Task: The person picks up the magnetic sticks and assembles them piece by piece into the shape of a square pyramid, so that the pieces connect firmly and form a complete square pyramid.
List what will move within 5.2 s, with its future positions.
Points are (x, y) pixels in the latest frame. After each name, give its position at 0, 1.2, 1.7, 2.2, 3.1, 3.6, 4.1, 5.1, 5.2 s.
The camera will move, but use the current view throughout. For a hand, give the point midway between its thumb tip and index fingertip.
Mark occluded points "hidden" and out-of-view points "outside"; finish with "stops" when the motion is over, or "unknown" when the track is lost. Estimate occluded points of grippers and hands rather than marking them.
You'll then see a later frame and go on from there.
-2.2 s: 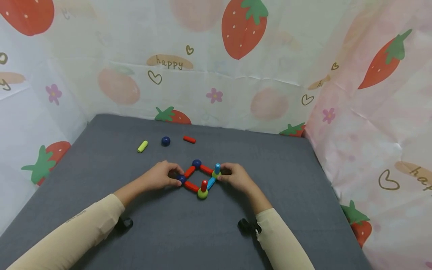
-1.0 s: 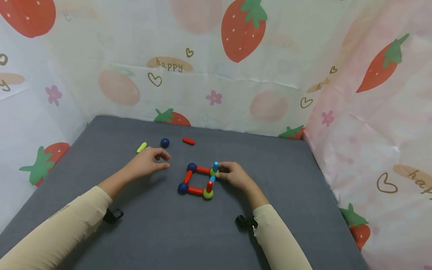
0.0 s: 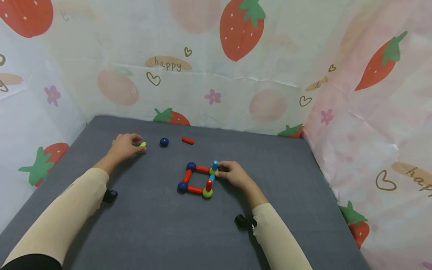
lime green magnetic stick: (142, 146) (147, 146) (159, 152) (172, 164) (184, 180) stops
left hand: (147, 143) (150, 146) (161, 152) (174, 165) (184, 178) (185, 179) (184, 173) (190, 166) (189, 166)

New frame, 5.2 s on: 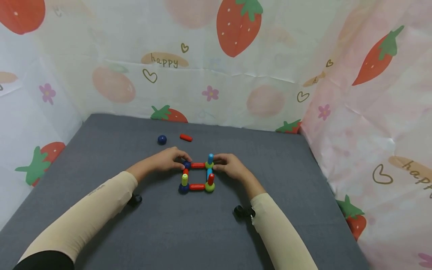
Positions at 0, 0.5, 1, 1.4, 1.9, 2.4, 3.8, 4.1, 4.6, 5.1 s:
lime green magnetic stick: (185, 179) (190, 180) (196, 181) (200, 183) (207, 182) (212, 181) (216, 181) stops
left hand: (188, 163) (184, 165) (184, 168) (184, 171) (186, 175) (187, 178) (184, 162) (186, 144) (187, 136) (187, 136)
right hand: (210, 161) (215, 170) (211, 171) (211, 169) (212, 166) stops

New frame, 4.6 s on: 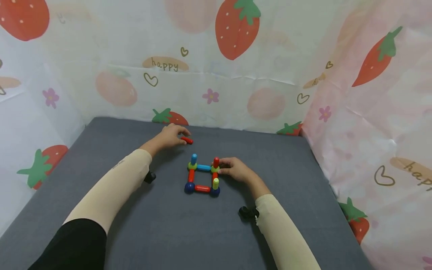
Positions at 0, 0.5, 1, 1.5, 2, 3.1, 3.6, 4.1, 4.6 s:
red magnetic stick: (187, 140) (187, 140) (189, 141) (189, 135) (185, 142) (188, 173) (191, 178) stops
left hand: (188, 139) (188, 139) (190, 141) (190, 137) (186, 143) (189, 172) (190, 177) stops

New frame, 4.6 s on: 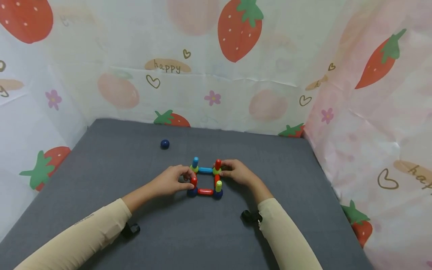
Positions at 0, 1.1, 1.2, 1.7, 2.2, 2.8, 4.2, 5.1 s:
left hand: (194, 180) (195, 181) (196, 181) (200, 180) (201, 179) (201, 179) (191, 162) (200, 167)
right hand: (214, 167) (216, 183) (214, 183) (211, 180) (210, 179) (209, 179) (218, 162) (210, 167)

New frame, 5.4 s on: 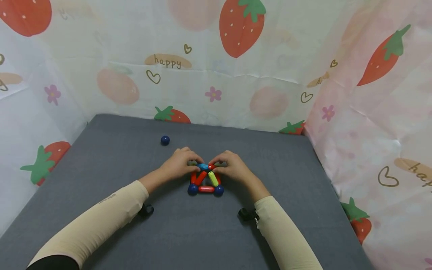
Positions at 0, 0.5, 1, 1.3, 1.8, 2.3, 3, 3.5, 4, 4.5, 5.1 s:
left hand: (201, 165) (201, 167) (201, 167) (202, 167) (202, 167) (202, 167) (200, 165) (186, 149) (170, 136) (167, 138) (168, 139)
right hand: (209, 165) (209, 166) (208, 167) (209, 167) (219, 170) (218, 183) stops

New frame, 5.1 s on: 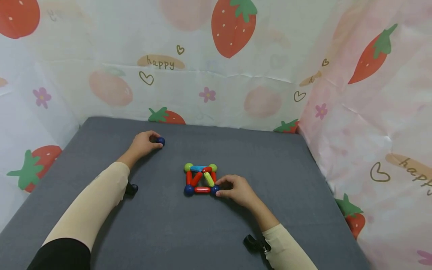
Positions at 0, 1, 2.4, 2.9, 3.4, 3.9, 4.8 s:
dark blue magnetic ball: (160, 141) (168, 141) (198, 162) (203, 168) stops
left hand: (163, 140) (171, 141) (198, 162) (203, 167) stops

